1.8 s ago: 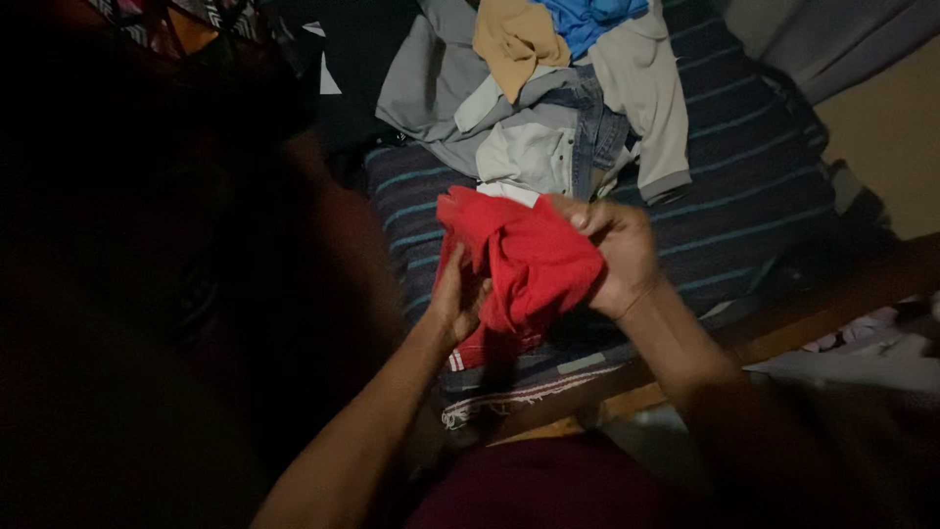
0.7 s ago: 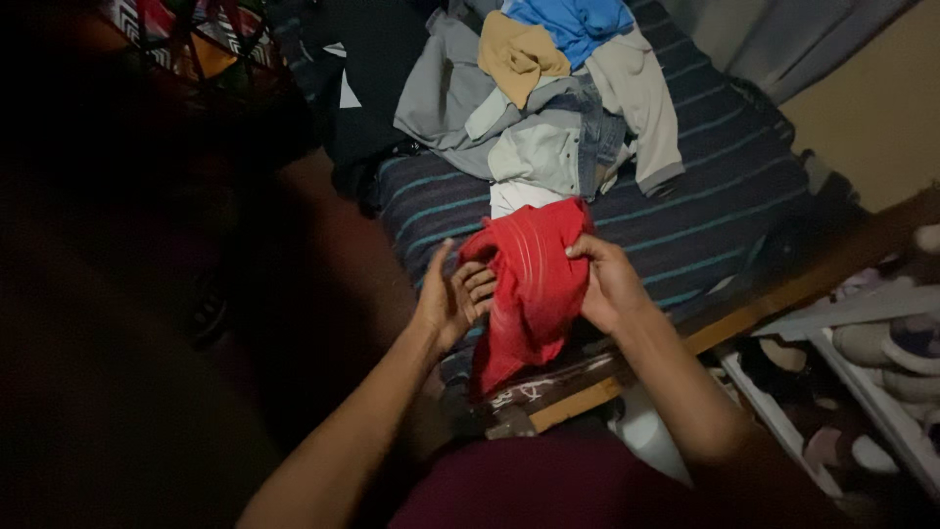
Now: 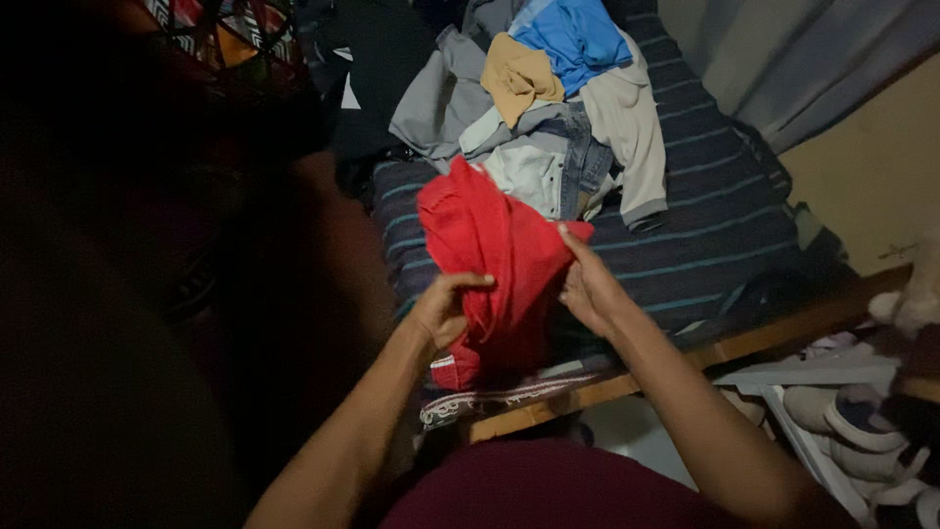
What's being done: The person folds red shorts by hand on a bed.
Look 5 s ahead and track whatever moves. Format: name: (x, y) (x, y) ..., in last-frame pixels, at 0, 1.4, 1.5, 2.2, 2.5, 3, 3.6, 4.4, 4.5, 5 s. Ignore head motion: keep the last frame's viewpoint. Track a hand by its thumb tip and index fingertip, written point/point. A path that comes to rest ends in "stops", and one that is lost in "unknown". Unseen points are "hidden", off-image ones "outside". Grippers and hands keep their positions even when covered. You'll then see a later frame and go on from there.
red shorts with white stripes: (499, 257) (483, 276) (487, 271) (498, 296) (498, 302) (491, 328) (501, 306) (487, 301) (483, 306) (501, 277)
left hand: (484, 281)/(492, 279) (431, 274)/(451, 258) (418, 282)/(427, 271) (472, 273)/(482, 243) (476, 281)/(476, 280) (486, 279)/(474, 277) (491, 290)/(481, 250) (456, 216)/(490, 226) (449, 206)/(475, 212) (434, 220)/(417, 232)
right hand: (566, 232)/(537, 236) (553, 241)/(546, 232) (571, 238)/(563, 220) (559, 227)/(536, 221) (548, 228)/(556, 221) (506, 256)/(497, 263) (539, 229)/(510, 235) (510, 239)/(519, 246) (502, 272)/(497, 277) (562, 247)/(534, 236)

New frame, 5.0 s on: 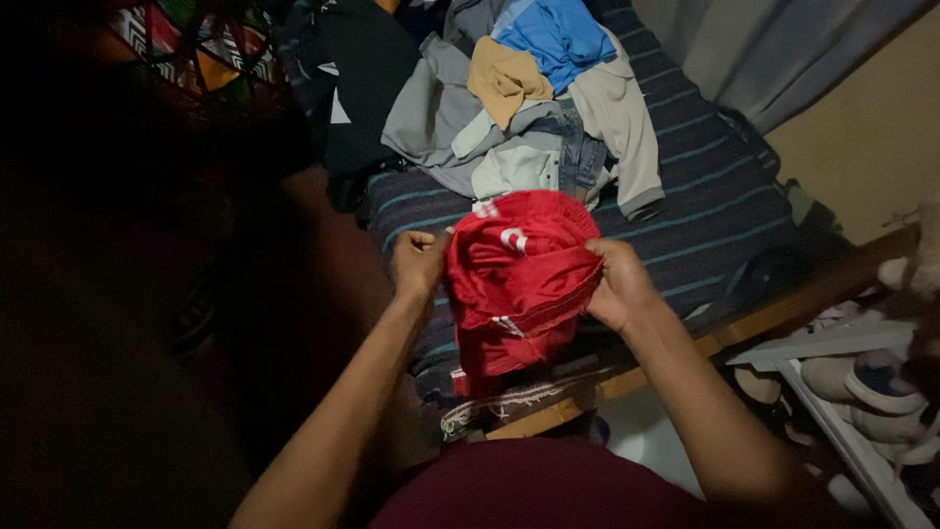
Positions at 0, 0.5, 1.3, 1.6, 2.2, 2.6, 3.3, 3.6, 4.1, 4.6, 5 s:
red shorts with white stripes: (521, 279) (524, 277) (509, 296) (515, 293) (535, 291) (530, 288) (508, 305) (528, 294) (538, 296) (525, 297) (507, 303)
left hand: (449, 228)/(432, 242) (496, 260)/(489, 243) (471, 222)/(501, 225) (459, 242)/(455, 236) (527, 268)/(505, 256) (478, 237)/(476, 256) (469, 224)/(469, 241) (465, 237)/(443, 230) (489, 254)/(482, 256) (465, 233)/(480, 250) (467, 235)/(486, 248)
right hand: (582, 244)/(552, 235) (574, 246)/(542, 238) (520, 277)/(531, 250) (557, 244)/(541, 250) (572, 224)/(541, 226) (577, 226)/(567, 226) (545, 240)/(540, 249) (581, 218)/(555, 228) (564, 215)/(533, 225) (579, 232)/(586, 226) (529, 275)/(570, 226)

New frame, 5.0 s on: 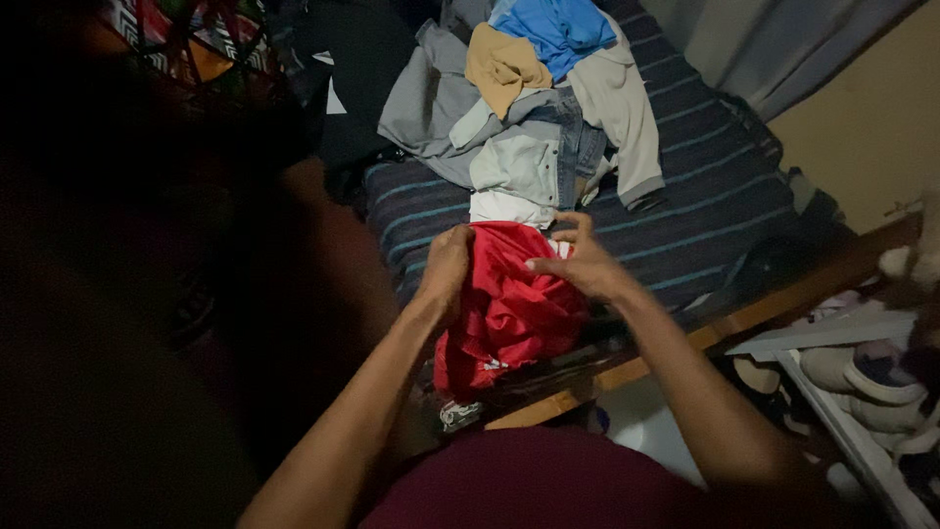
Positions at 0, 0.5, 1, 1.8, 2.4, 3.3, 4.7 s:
red shorts with white stripes: (508, 297) (513, 295) (510, 296) (521, 280) (531, 268) stops
left hand: (467, 229)/(486, 242) (493, 225)/(501, 238) (501, 223)/(505, 228) (504, 221)/(483, 216) (484, 240)/(479, 221) (513, 268)/(492, 241) (480, 221)/(484, 231)
right hand: (530, 269)/(570, 219) (534, 243)/(536, 231) (535, 293)/(556, 294) (566, 218)/(544, 220) (572, 221)/(572, 231) (589, 187)/(566, 200) (588, 213)/(595, 194)

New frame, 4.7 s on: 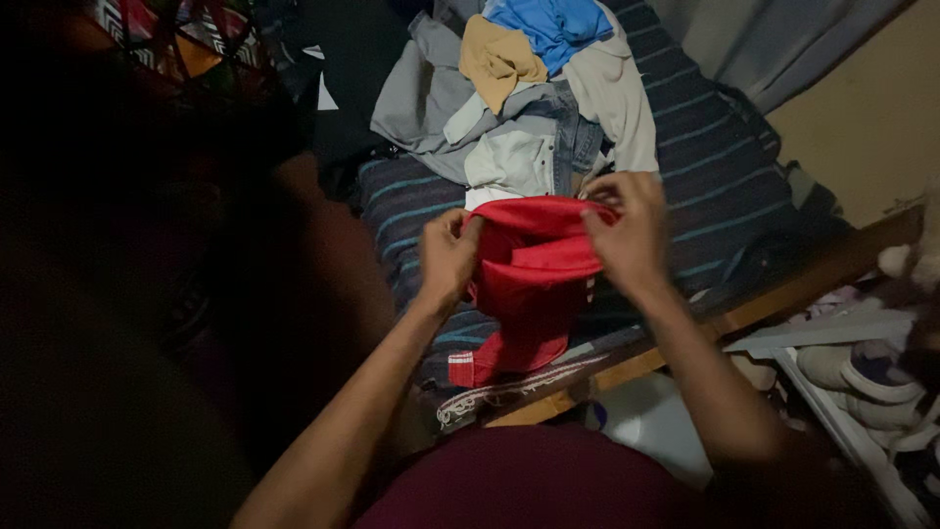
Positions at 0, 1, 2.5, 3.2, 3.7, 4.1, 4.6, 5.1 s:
red shorts with white stripes: (532, 267) (543, 256) (517, 279) (509, 280) (521, 262) (523, 263) (527, 275) (534, 292)
left hand: (478, 218)/(482, 227) (478, 215)/(499, 210) (481, 223)/(469, 229) (505, 221)/(509, 223) (470, 250)/(468, 207) (481, 245)/(478, 229) (506, 243)/(499, 235) (543, 270)/(546, 243)
right hand: (586, 210)/(593, 191) (555, 237)/(544, 224) (549, 219)/(541, 216) (515, 251)/(528, 259) (579, 198)/(566, 205) (574, 203)/(572, 210) (522, 256)/(525, 255) (535, 287)/(541, 282)

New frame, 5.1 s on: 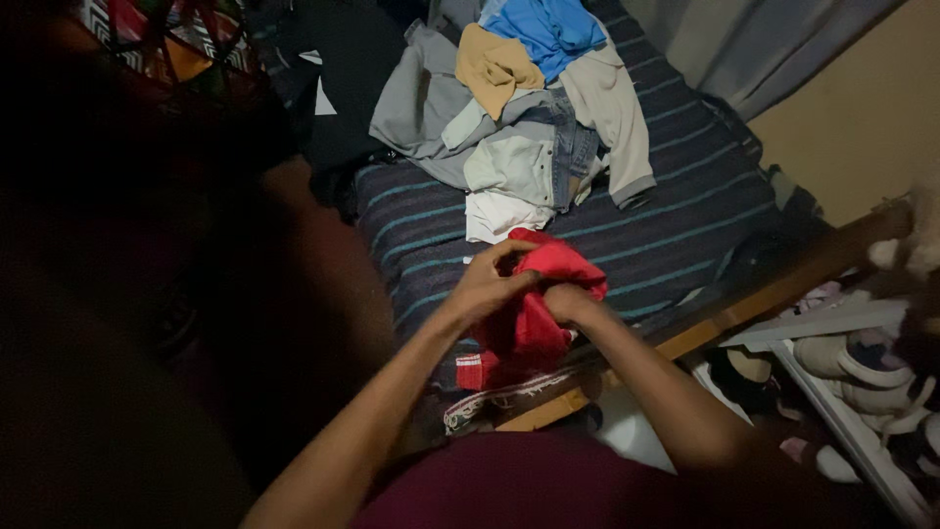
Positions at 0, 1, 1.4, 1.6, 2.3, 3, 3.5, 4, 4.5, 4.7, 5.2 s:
red shorts with white stripes: (532, 294) (530, 251) (532, 285) (534, 286) (524, 281) (519, 282) (529, 279) (524, 281) (525, 287) (526, 286) (517, 288)
left hand: (543, 272)/(545, 245) (419, 282)/(419, 278) (507, 226)/(496, 234) (538, 248)/(513, 242) (485, 229)/(498, 219) (481, 235)/(486, 233) (522, 228)/(503, 224) (495, 234)/(503, 240) (528, 234)/(520, 235) (508, 240)/(509, 250) (495, 205)/(497, 234)
right hand: (532, 289)/(537, 284) (645, 169)/(624, 164) (565, 241)/(580, 231) (560, 250)/(568, 235) (549, 229)/(557, 252) (559, 224)/(543, 230) (558, 225)/(547, 227) (569, 232)/(551, 227) (572, 221)/(553, 216) (570, 222)/(546, 219) (552, 221)/(552, 219)

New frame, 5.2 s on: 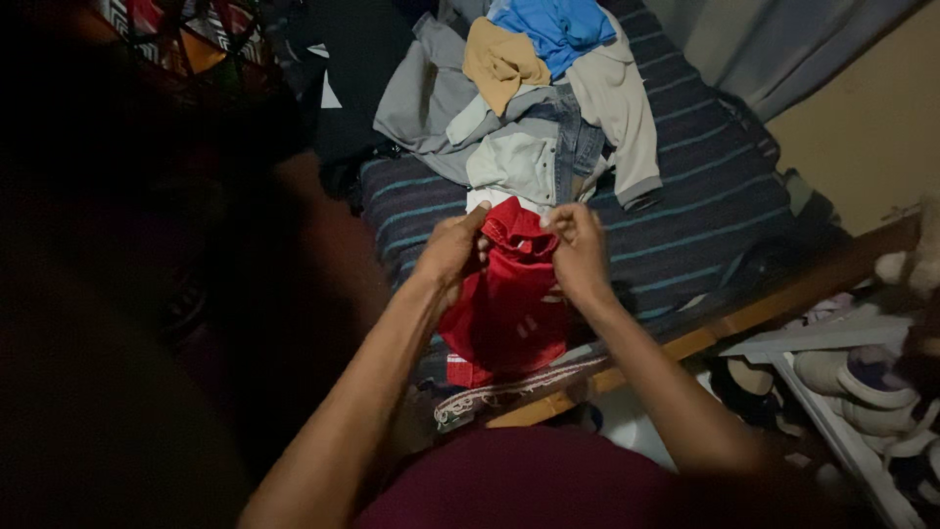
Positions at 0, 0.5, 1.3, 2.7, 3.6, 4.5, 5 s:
red shorts with white stripes: (508, 287) (509, 298) (511, 278) (505, 251) (529, 258) stops
left hand: (487, 202)/(488, 232) (524, 225)/(497, 246) (496, 202)/(500, 206) (468, 188)/(493, 188) (516, 259)/(511, 269) (459, 199)/(460, 187) (486, 216)/(492, 225)
right hand: (545, 219)/(546, 218) (532, 234)/(526, 229) (565, 193)/(544, 215) (537, 236)/(553, 214) (592, 184)/(561, 180) (609, 177)/(574, 172) (608, 187)/(597, 156)

